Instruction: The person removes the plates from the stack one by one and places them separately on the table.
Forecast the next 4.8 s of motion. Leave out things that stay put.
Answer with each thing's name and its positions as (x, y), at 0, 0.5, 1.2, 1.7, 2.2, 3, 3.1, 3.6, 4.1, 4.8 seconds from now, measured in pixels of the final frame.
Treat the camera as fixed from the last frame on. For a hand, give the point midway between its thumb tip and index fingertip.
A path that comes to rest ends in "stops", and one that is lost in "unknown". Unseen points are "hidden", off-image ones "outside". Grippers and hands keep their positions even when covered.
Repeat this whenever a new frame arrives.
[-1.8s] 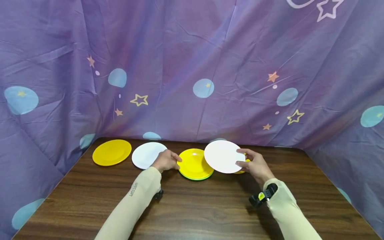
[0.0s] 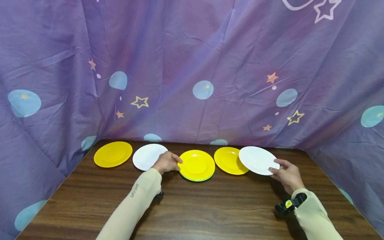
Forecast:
white plate: (259, 161) (268, 162) stops
right hand: (274, 164) (283, 167) (286, 169) (284, 168) (284, 169) (284, 170) (284, 170) (283, 164) (270, 159) (253, 158)

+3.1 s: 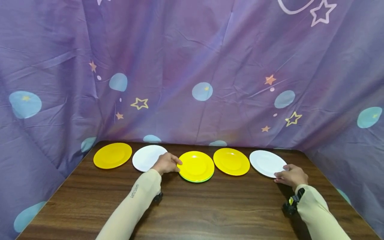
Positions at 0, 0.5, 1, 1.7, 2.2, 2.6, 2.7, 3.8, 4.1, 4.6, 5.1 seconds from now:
right hand: (283, 171) (282, 165) (269, 160) (252, 158) (242, 162) (235, 163) (233, 163) (219, 170) stops

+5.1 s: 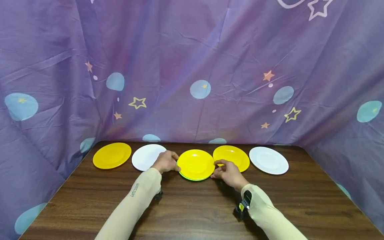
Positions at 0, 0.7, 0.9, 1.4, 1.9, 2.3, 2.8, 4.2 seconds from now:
yellow plate: (196, 165) (198, 165) (198, 166) (200, 167) (201, 169) (204, 169) (208, 169) (240, 197)
right hand: (219, 167) (218, 167) (217, 167) (216, 169) (217, 169) (220, 168) (225, 167) (254, 189)

